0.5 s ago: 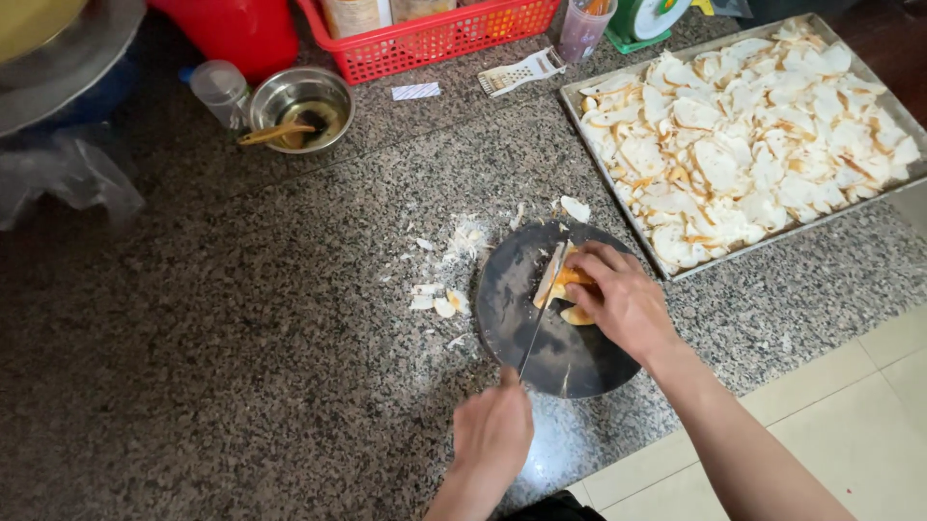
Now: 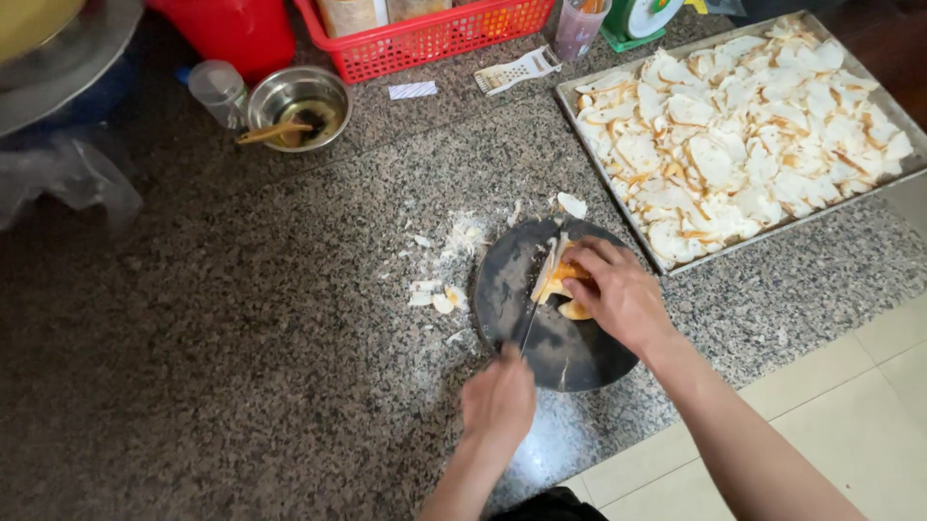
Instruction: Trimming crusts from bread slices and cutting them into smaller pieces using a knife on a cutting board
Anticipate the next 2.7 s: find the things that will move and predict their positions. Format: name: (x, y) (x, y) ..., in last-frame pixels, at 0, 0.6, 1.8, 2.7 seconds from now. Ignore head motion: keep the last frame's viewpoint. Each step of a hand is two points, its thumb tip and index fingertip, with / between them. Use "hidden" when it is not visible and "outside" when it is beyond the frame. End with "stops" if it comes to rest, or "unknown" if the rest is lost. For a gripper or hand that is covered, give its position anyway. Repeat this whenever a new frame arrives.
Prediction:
long kitchen knife: (537, 301) (515, 353) (539, 327) (538, 302)
left hand: (520, 371)/(513, 371) (504, 425)/(491, 419) (532, 397)/(513, 382) (533, 374)/(525, 379)

